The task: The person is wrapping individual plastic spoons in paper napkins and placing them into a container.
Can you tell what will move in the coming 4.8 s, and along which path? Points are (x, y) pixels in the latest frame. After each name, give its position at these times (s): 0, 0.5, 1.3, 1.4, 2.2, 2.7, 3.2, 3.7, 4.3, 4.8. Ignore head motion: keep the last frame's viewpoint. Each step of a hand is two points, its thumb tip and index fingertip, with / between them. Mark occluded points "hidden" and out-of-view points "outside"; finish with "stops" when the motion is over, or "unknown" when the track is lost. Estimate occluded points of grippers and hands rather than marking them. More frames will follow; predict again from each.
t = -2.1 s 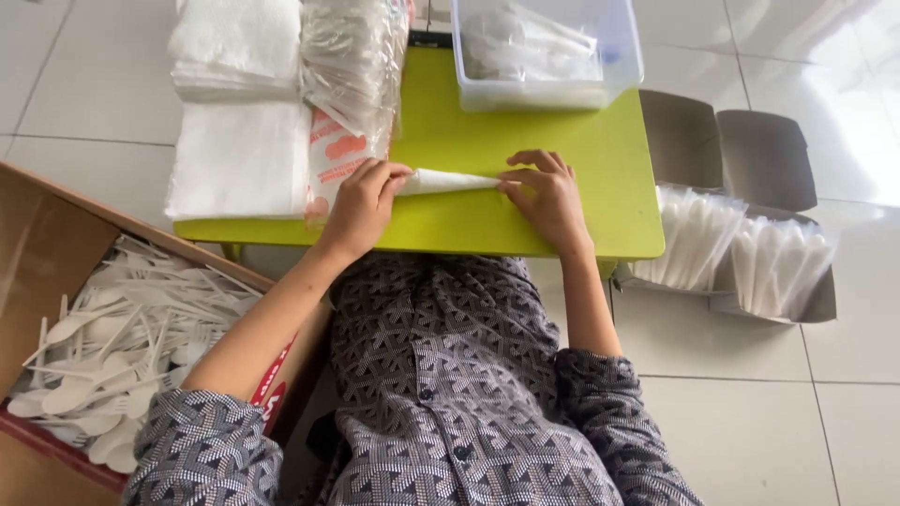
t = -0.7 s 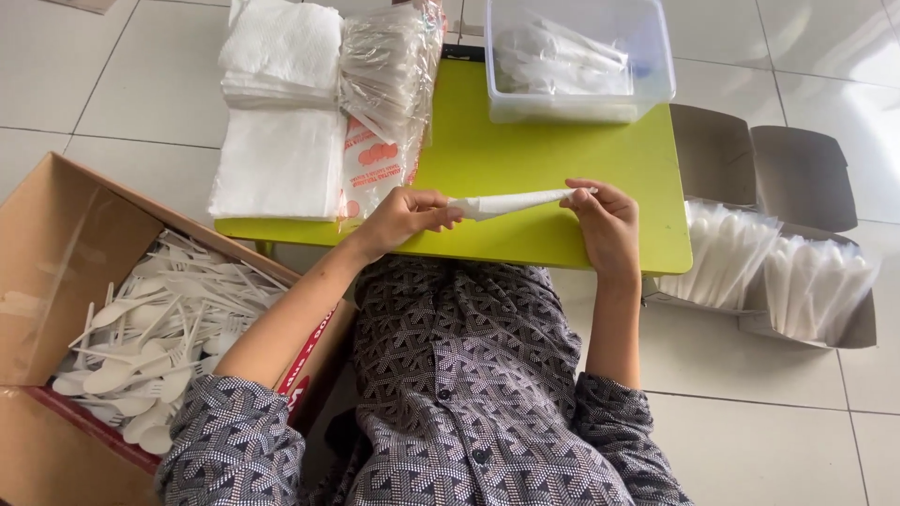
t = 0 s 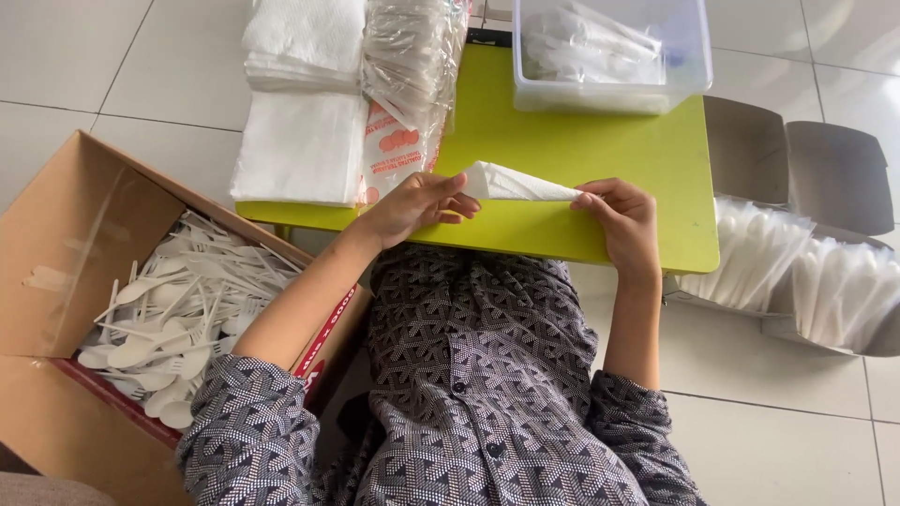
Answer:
napkin-wrapped cutlery roll: (520, 186) (497, 183) (484, 189) (471, 191) (471, 158) (471, 170) (500, 145) (523, 141) (511, 142) (503, 146)
clear plastic sleeve: hidden hidden hidden hidden hidden (406, 215) (451, 368) (428, 284) (417, 276) (420, 270)
left hand: (459, 176)/(473, 201) (446, 161)/(448, 157) (458, 178)/(454, 163) (458, 184)/(456, 161) (374, 241)/(390, 226) (398, 250)/(407, 241) (504, 352)/(521, 328) (451, 225)/(449, 215) (448, 225)/(434, 190) (452, 231)/(438, 180)
right hand: (579, 196)/(578, 189) (543, 218)/(547, 204) (515, 224)/(517, 216) (490, 226)/(491, 222) (455, 229)/(452, 229) (454, 235)/(450, 233) (462, 215)/(460, 213) (471, 197)/(470, 196) (465, 206)/(464, 208) (454, 220)/(457, 219)

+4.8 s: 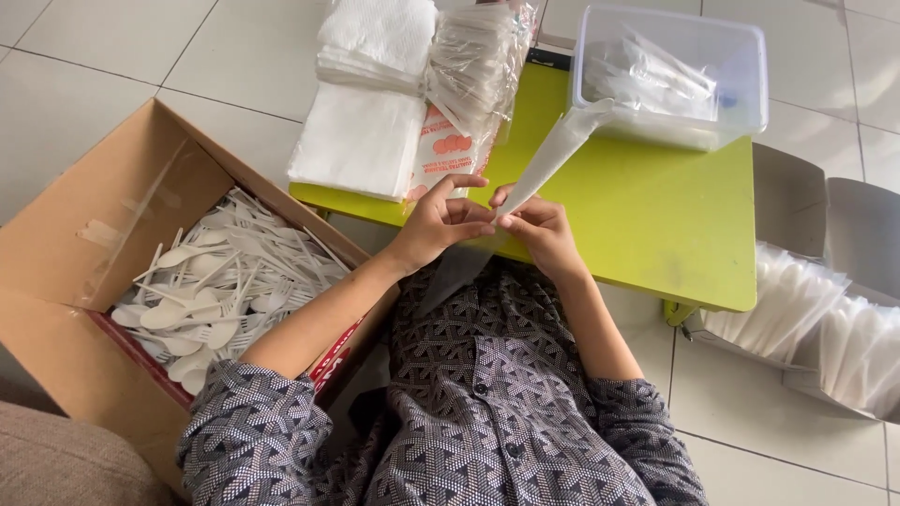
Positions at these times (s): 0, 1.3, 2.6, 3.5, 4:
napkin-wrapped cutlery roll: (553, 156) (568, 163) (557, 177) (526, 149) (463, 197)
clear plastic sleeve: (457, 267) (466, 239) (450, 278) (457, 262) (461, 253)
left hand: (494, 233)/(485, 182) (479, 215)/(481, 207) (478, 208)/(483, 208) (485, 209)/(485, 197) (488, 189)/(486, 183)
right hand: (495, 222)/(498, 222) (534, 184)/(544, 129) (618, 149)/(615, 118) (567, 121)/(572, 81) (492, 167)/(495, 152)

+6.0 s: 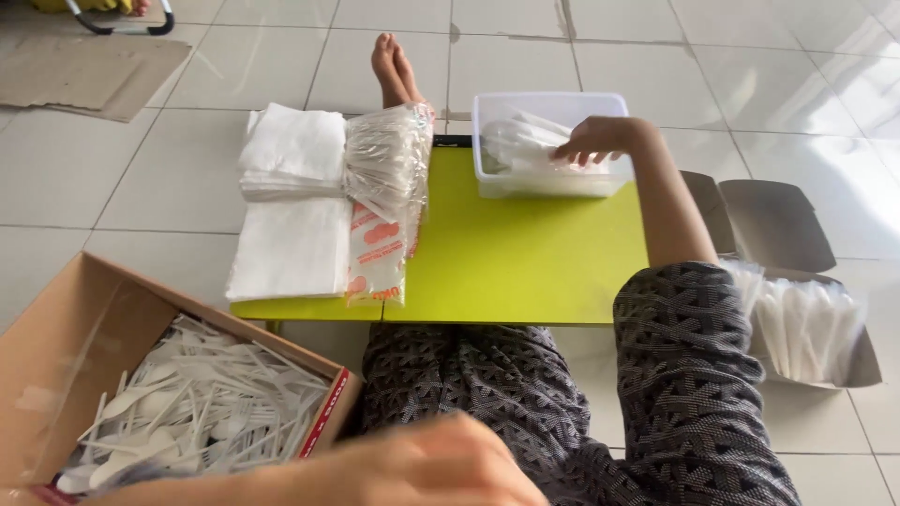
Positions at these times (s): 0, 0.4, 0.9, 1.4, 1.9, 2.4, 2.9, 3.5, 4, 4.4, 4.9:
white plastic fork and spoon: hidden hidden hidden hidden (231, 388) (165, 343) (175, 344) (138, 348) (125, 361) (125, 371) (108, 373)
left hand: (495, 504)/outside (103, 481)/(82, 464) (245, 450)/(231, 427) (192, 441)/(170, 426) (195, 448)/(178, 429) (179, 440)/(170, 423) (158, 445)/(154, 441) (115, 393)/(141, 364) (93, 346)/(128, 337) (97, 373)/(108, 359) (71, 365)/(102, 355)
right hand: (555, 155)/(575, 163) (357, 104)/(376, 94) (250, 343)/(237, 353) (244, 366)/(229, 347) (239, 389)/(236, 373) (161, 345)/(155, 344) (199, 338)/(162, 339) (164, 359)/(155, 349) (155, 357)/(139, 352) (200, 364)/(197, 379) (172, 369)/(149, 377)

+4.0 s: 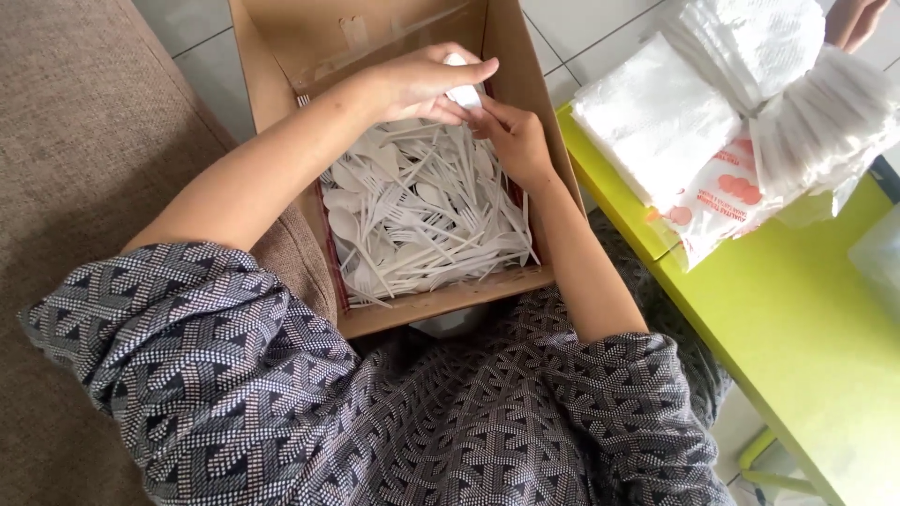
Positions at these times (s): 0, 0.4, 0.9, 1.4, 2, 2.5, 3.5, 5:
white plastic fork and spoon: (465, 96) (447, 99) (450, 91) (637, 70) (798, 207) (760, 199) outside (764, 349)
white paper napkin: hidden hidden hidden hidden (683, 142) (678, 146) (817, 340) (855, 356)
left hand: (488, 67)/(483, 81) (449, 83)/(458, 80) (452, 59)/(464, 75) (674, 11)/(695, 15) (692, 220)/(711, 164) (698, 179)/(725, 151) (743, 407)/(784, 368) (760, 332)/(758, 333)
right hand: (477, 116)/(469, 97) (474, 150)/(457, 156) (475, 138)/(457, 123) (635, 127)/(615, 121) (798, 247)/(776, 233) (756, 232)/(724, 246) (899, 441)/(873, 409) (769, 360)/(778, 357)

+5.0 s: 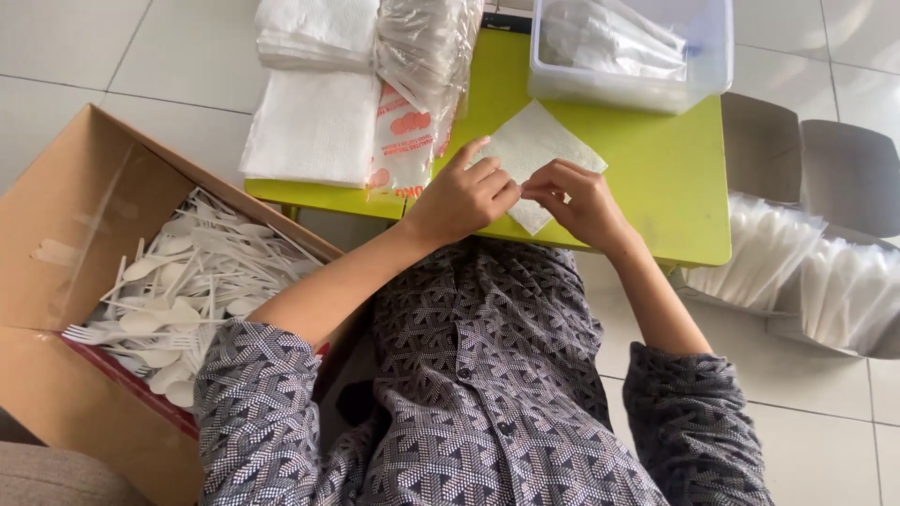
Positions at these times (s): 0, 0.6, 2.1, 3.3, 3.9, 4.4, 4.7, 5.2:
white paper napkin: (536, 157) (536, 157) (536, 157) (526, 149) (534, 145) (531, 139) stops
left hand: (510, 181)/(508, 184) (496, 191)/(500, 188) (502, 187)/(505, 188) (501, 192)/(502, 193) (489, 195)/(509, 194) (489, 196)/(522, 167) (490, 194)/(509, 189) (493, 207)/(507, 191)
right hand: (528, 196)/(529, 189) (541, 195)/(540, 188) (580, 192)/(562, 185) (523, 228)/(549, 143) (548, 195)/(535, 173) (540, 178)/(530, 154) (538, 187)/(530, 168) (535, 203)/(533, 190)

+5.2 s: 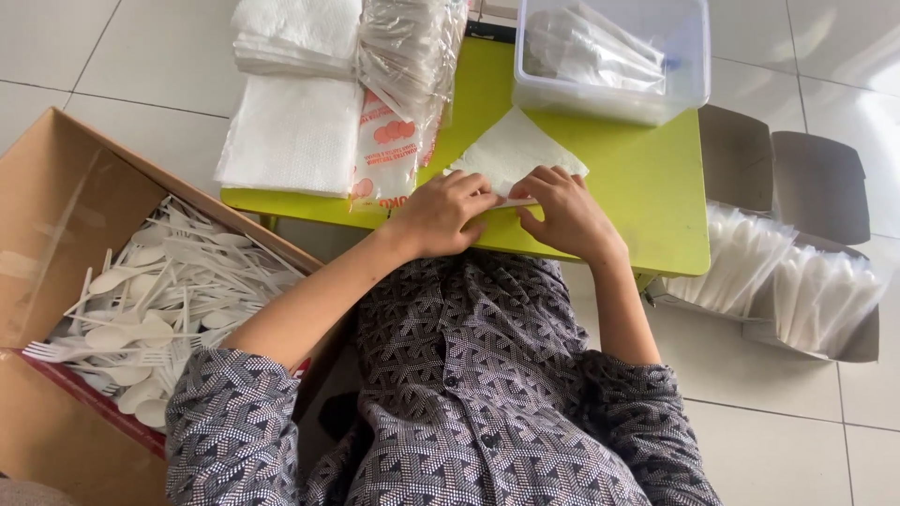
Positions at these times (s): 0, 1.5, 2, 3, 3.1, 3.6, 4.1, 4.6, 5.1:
white plastic fork and spoon: (506, 202) (499, 207) (498, 204) (487, 203) (487, 203) (477, 204) (499, 204) stops
white paper napkin: (515, 157) (526, 173) (519, 174) (508, 179) (508, 179) (511, 183) (517, 197) (517, 186) (517, 186)
left hand: (481, 220)/(495, 204) (473, 216)/(479, 196) (467, 202)/(479, 187) (451, 215)/(475, 185) (448, 217)/(475, 186) (451, 216)/(472, 180) (447, 199)/(470, 187) (473, 199)/(478, 185) (483, 211)/(484, 175)
right hand: (523, 216)/(521, 203) (529, 218)/(526, 210) (531, 216)/(526, 203) (534, 216)/(530, 199) (534, 217)/(530, 202) (525, 223)/(547, 177) (548, 229)/(533, 197) (535, 210)/(535, 197) (538, 209)/(542, 201)

